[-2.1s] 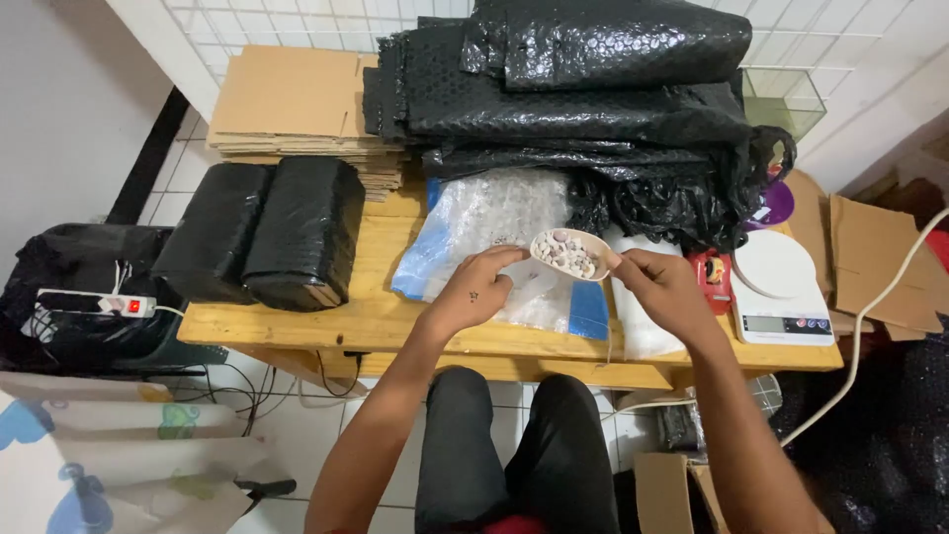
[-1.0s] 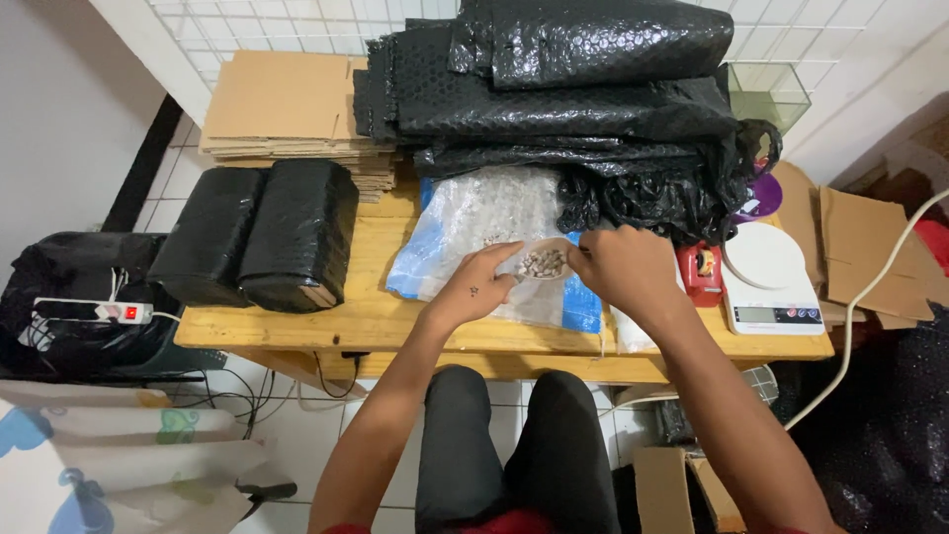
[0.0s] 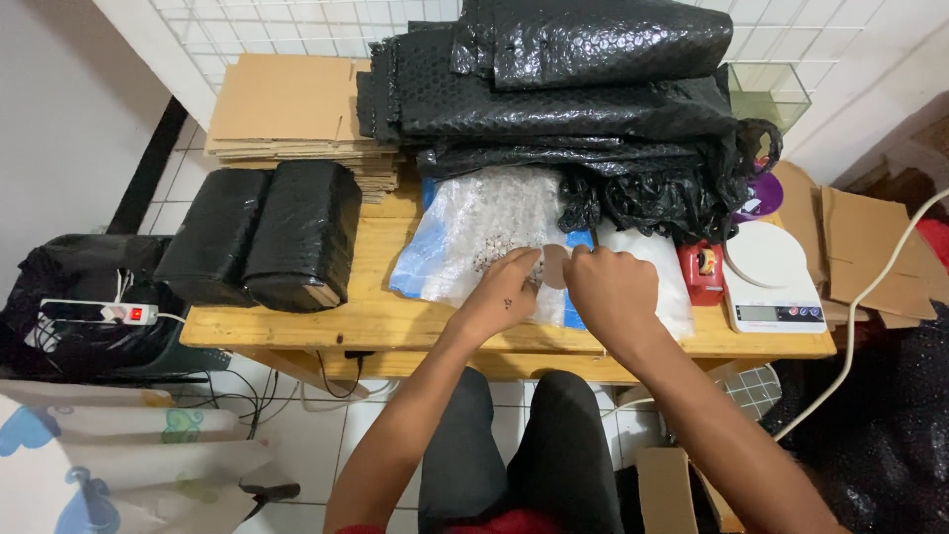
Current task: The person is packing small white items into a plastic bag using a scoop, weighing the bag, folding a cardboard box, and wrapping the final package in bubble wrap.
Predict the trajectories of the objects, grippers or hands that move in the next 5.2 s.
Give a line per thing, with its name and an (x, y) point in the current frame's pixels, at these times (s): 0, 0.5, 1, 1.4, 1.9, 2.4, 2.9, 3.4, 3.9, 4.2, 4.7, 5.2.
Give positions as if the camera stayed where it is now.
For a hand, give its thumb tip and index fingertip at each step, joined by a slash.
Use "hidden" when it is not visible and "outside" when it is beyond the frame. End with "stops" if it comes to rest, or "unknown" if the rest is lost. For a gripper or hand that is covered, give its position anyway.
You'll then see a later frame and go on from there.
pale pink plastic scoop: (558, 266) (560, 194) (511, 214) (499, 232) (515, 220) (529, 256) (530, 239) (522, 224) (511, 209) (521, 220) (551, 243) (570, 235)
small clear plastic bag: (543, 292) (535, 285) (522, 284) (516, 287) (519, 285) (514, 287) (510, 286) (505, 284) (506, 281) (508, 281) (513, 278) (516, 278)
left hand: (527, 280)/(542, 252) (509, 283)/(537, 263) (498, 274)/(510, 264) (484, 279)/(501, 270) (488, 278)/(504, 260) (482, 290)/(499, 267) (483, 284)/(495, 260) (481, 284)/(490, 258) (483, 284)/(490, 255) (485, 283)/(492, 253) (485, 276)/(495, 249) (486, 272)/(496, 247)
right hand: (580, 269)/(591, 276) (555, 251)/(579, 239) (540, 267)/(549, 252) (539, 277)/(542, 266) (542, 265)/(547, 260) (545, 268)/(561, 270) (541, 253)/(555, 247) (523, 238)/(533, 236) (526, 234)/(529, 242) (544, 244)/(542, 245) (581, 261)/(574, 266) (596, 261)/(588, 256)

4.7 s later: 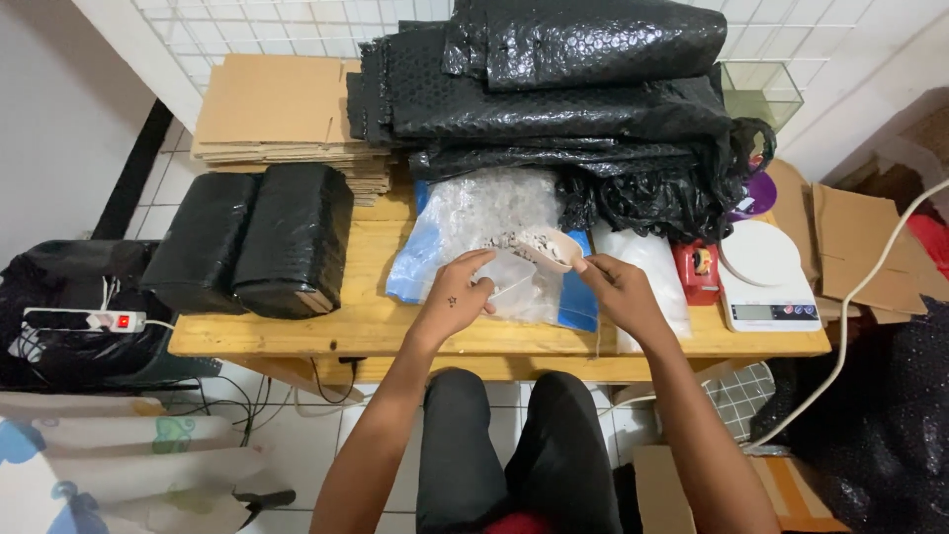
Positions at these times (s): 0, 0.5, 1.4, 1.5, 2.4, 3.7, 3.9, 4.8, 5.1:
pale pink plastic scoop: (552, 249) (570, 243) (538, 262) (537, 261) (536, 270) (522, 254) stops
small clear plastic bag: (512, 283) (515, 283) (517, 287) (517, 288) (512, 288) (556, 303) (605, 318) (706, 338) (724, 343)
left hand: (483, 282)/(492, 253) (484, 278)/(494, 252) (483, 276)/(494, 250) (483, 277)/(494, 251) (482, 283)/(498, 254) (515, 308)/(549, 273) (582, 315)/(606, 287) (681, 321)/(704, 316) (688, 324)/(730, 312)
right hand: (579, 265)/(573, 270) (595, 265)/(587, 260) (563, 262)/(570, 265) (566, 257)/(571, 261) (562, 269)/(573, 266) (574, 276)/(576, 255) (702, 276)/(703, 271) (807, 325)/(797, 311) (807, 337)/(793, 317)

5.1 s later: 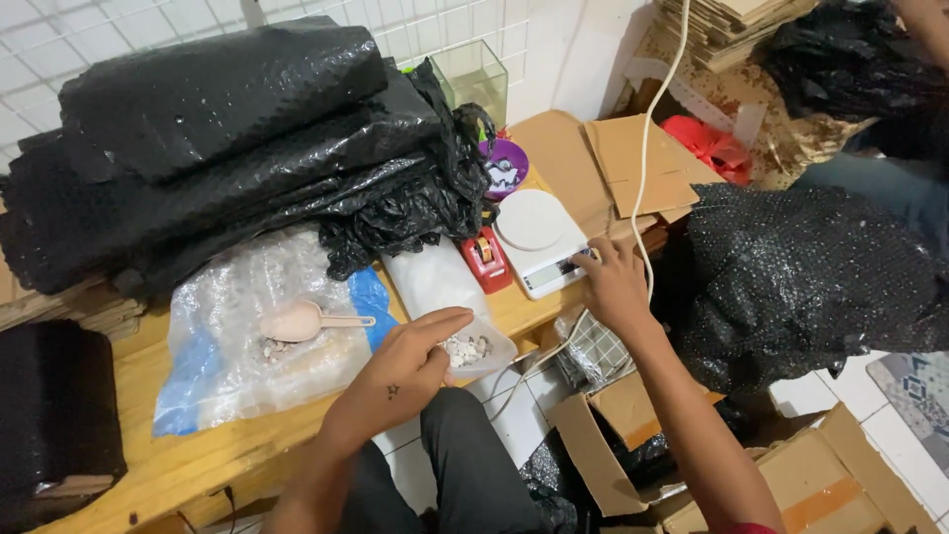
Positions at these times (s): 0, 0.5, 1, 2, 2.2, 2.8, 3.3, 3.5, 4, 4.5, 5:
small clear plastic bag: (473, 347) (499, 325) (526, 260) (543, 216) (544, 217) (545, 217) (542, 215) (542, 216) (538, 211) (523, 206) (523, 206)
left hand: (431, 348)/(472, 314) (463, 321)/(492, 289) (492, 248)/(520, 227) (530, 194)/(535, 180) (529, 191)/(545, 178) (525, 195)/(540, 194) (521, 187)/(523, 177) (529, 186)/(536, 176) (517, 186)/(519, 170) (441, 213)/(448, 196) (403, 265)/(418, 251)
right hand: (589, 278)/(574, 264) (542, 291)/(545, 269) (560, 251)/(533, 244) (574, 179)/(550, 189) (564, 184)/(550, 187) (555, 191)/(551, 190) (567, 193)/(544, 186) (553, 190)/(540, 186) (559, 164)/(551, 149) (401, 333)/(411, 329) (350, 336)/(361, 330)

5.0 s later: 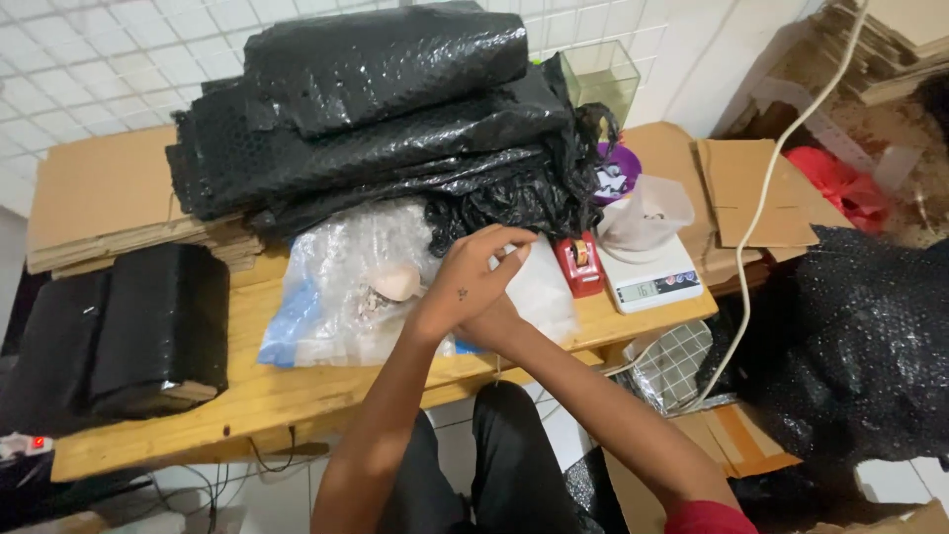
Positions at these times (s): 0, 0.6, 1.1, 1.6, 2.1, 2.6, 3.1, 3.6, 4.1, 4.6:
pale pink plastic scoop: (400, 283) (543, 240) (679, 212) (706, 195) (685, 189) (682, 199) (689, 202) (688, 205) (699, 202) (723, 193)
small clear plastic bag: (647, 217) (647, 217) (652, 221) (657, 225) (654, 228) (658, 229) stops
left hand: (521, 249)/(538, 238) (551, 263)/(521, 203) (660, 252)/(633, 183) (653, 203)/(629, 179) (648, 206)/(627, 193) (654, 205)/(622, 204) (652, 209)/(624, 208) (658, 215)/(625, 205) (666, 203)/(625, 199) (658, 190)/(634, 188)
right hand: (442, 307)/(453, 304) (615, 243)/(596, 221) (697, 197)/(687, 182) (694, 197)/(702, 175) (662, 202)/(674, 193) (673, 195)/(681, 198) (686, 199)/(689, 206) (683, 202)/(686, 210) (700, 197)/(704, 208) (746, 194)/(748, 206)

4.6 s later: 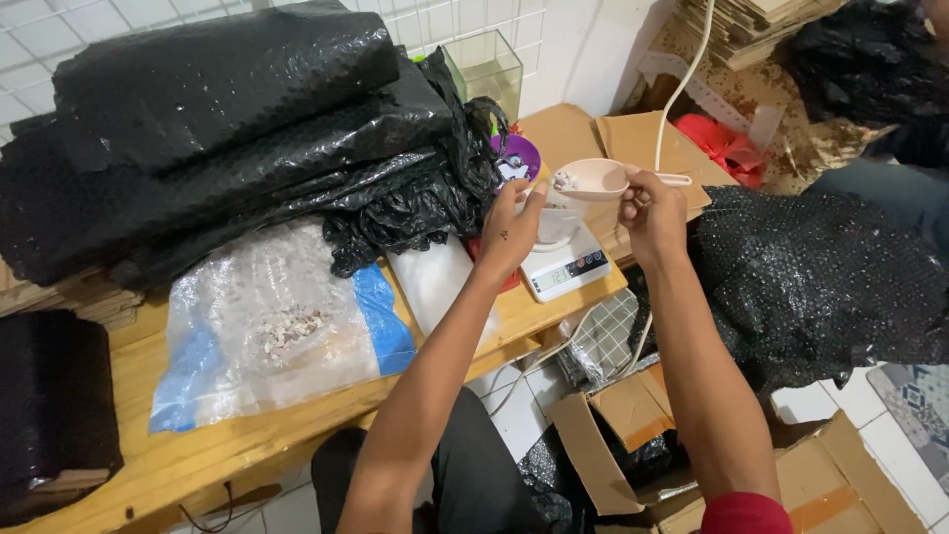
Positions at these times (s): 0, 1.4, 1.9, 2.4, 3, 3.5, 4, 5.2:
pale pink plastic scoop: (602, 179) (622, 179) stops
small clear plastic bag: (558, 220) (572, 218) (572, 215) (579, 222) stops
left hand: (544, 183)/(527, 181) (555, 198)/(578, 176) (544, 202)/(557, 176) (553, 194)/(566, 174) (570, 184)/(568, 181) (572, 181)/(573, 176) (570, 188)/(566, 188) (582, 199)/(577, 188)
right hand: (629, 174)/(633, 185) (658, 170)/(651, 177) (661, 171)/(652, 176) (655, 170)/(646, 176) (657, 170)/(649, 177) stops

